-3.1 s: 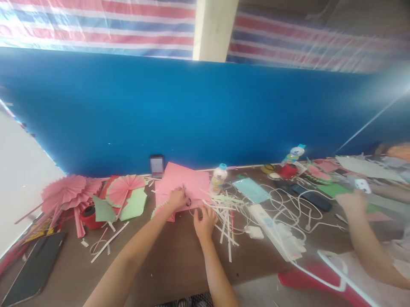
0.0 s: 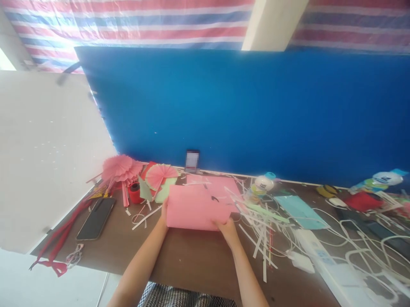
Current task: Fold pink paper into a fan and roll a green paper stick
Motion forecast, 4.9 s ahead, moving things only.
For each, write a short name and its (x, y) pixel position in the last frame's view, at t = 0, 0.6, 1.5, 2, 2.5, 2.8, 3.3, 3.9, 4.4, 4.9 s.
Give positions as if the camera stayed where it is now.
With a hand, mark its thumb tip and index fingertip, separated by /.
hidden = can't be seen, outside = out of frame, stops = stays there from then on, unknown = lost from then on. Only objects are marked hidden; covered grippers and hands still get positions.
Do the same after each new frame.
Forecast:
pink paper sheet: (198, 207) (203, 202) (209, 200) (209, 202) (222, 178) (216, 180) (208, 186) (208, 186) (208, 186) (206, 183)
large green paper sheet: (165, 191) (165, 191) (165, 191) (165, 191) (165, 191) (165, 191) (165, 191) (165, 191) (165, 191) (170, 183)
green paper scrap: (145, 190) (145, 190) (145, 190) (145, 190) (145, 190) (145, 190) (145, 187) (151, 190) (153, 186) (136, 179)
left hand: (178, 197)/(185, 197) (179, 196)/(189, 199) (190, 206)/(191, 208) (190, 205)/(187, 213) (176, 200)/(176, 192) (165, 197)/(168, 191) (152, 194)/(152, 189) (145, 191)/(144, 189) (155, 188)/(149, 178) (174, 186)/(172, 184)
right hand: (214, 219)/(215, 217) (222, 207)/(220, 209) (231, 210)/(227, 207) (232, 209)/(233, 206) (234, 206)/(231, 204) (226, 208)/(226, 206) (216, 211)/(215, 208) (213, 211)/(210, 201) (219, 192)/(216, 190) (216, 197)/(222, 186)

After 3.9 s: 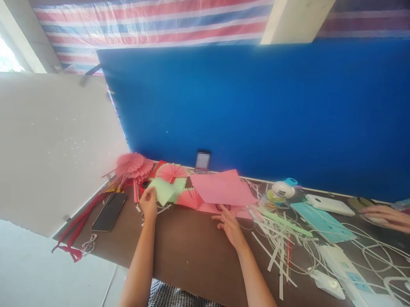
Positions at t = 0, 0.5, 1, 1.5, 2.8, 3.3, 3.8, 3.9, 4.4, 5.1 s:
pink paper sheet: (221, 188) (221, 188) (218, 186) (230, 193) (240, 187) stops
round pink paper fan: (172, 171) (172, 171) (172, 171) (172, 171) (172, 171) (169, 167) (164, 158) (162, 155) (168, 162) (154, 157)
red paper piece: (160, 165) (160, 165) (160, 165) hidden hidden hidden hidden (169, 165) (171, 168) (159, 155)
large green paper sheet: (176, 188) (176, 188) (180, 183) (170, 174) (205, 199) (210, 207) (212, 205) (212, 205) (213, 205) hidden
green paper scrap: (161, 189) (163, 185) (150, 176) stops
left hand: (155, 190)/(154, 187) (164, 188)/(158, 177) (183, 187)/(181, 185) (161, 168)/(161, 166) (193, 200)/(194, 195) (171, 183)/(175, 180) unknown
right hand: (224, 215)/(221, 205) (231, 196)/(227, 193) (227, 201)/(234, 190) (240, 212)/(234, 204) (212, 207)/(210, 199) (216, 208)/(217, 203) stops

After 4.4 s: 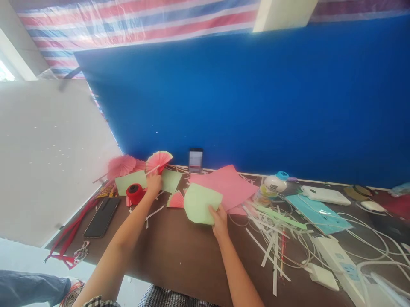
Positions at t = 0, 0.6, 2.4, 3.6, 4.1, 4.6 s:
round pink paper fan: (158, 162) (143, 159) hidden hidden hidden hidden
red paper piece: (161, 169) (147, 156) (139, 168) stops
large green paper sheet: (202, 204) hidden (224, 196) (216, 178) (116, 183) (116, 183)
green paper square: (171, 181) (171, 181) (169, 155) hidden (158, 232) (194, 213)
left hand: (160, 180)/(161, 180) (139, 166)/(142, 164) (157, 163)/(161, 164) unknown

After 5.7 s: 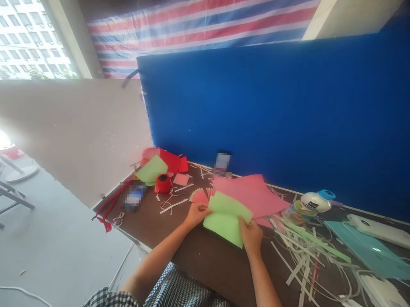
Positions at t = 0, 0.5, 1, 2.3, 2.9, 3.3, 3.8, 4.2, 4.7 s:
green paper square: (227, 218) (239, 216) (228, 217) (222, 214) (227, 222) (228, 224) (226, 222) stops
left hand: (212, 211)/(211, 209) (186, 187)/(182, 181) (223, 203)/(223, 197) (215, 202)/(216, 205) (214, 233)/(216, 236) (215, 234)/(215, 234) (214, 236)/(213, 233) (212, 234)/(211, 235) (211, 231)/(208, 233)
right hand: (238, 216)/(239, 219) (256, 219)/(254, 220) (245, 217)/(243, 217) (244, 211)/(235, 204) (242, 250)/(237, 241) (253, 242)/(251, 233) (237, 243)/(236, 247) stops

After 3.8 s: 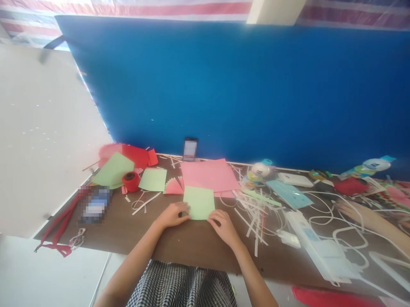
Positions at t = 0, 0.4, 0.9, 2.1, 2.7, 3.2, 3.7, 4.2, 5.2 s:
green paper square: (199, 203) (199, 203) (199, 202) (197, 204) (195, 199) (195, 201) (198, 191) stops
left hand: (190, 219)/(189, 217) (188, 217)/(188, 219) (187, 215)/(185, 218) (186, 202)/(186, 205) (185, 203)/(184, 196) (185, 199)/(183, 196) (186, 188)/(185, 187) (184, 185)/(183, 185) (184, 185)/(184, 183)
right hand: (210, 218)/(209, 222) (210, 217)/(210, 221) (208, 218)/(209, 222) (210, 207)/(210, 205) (198, 208)/(193, 203) (201, 207)/(196, 199) (210, 188)/(215, 179) (230, 188)/(225, 180) (213, 189)/(213, 188)

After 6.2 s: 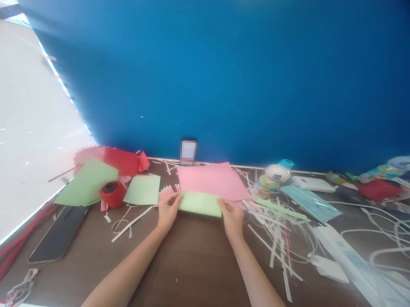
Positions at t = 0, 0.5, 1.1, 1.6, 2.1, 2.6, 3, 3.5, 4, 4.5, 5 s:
left hand: (182, 197)/(182, 194) (182, 197)/(183, 195) (187, 202)/(188, 201) (185, 201)/(185, 199) stops
right hand: (219, 200)/(218, 199) (220, 200)/(219, 199) (226, 199)/(225, 198) (224, 200)/(223, 198) (224, 200)/(223, 198) (224, 200)/(223, 198) (224, 200)/(223, 198) (224, 200)/(223, 199) (224, 200)/(223, 199) (210, 205)/(208, 195) (206, 205)/(207, 197)

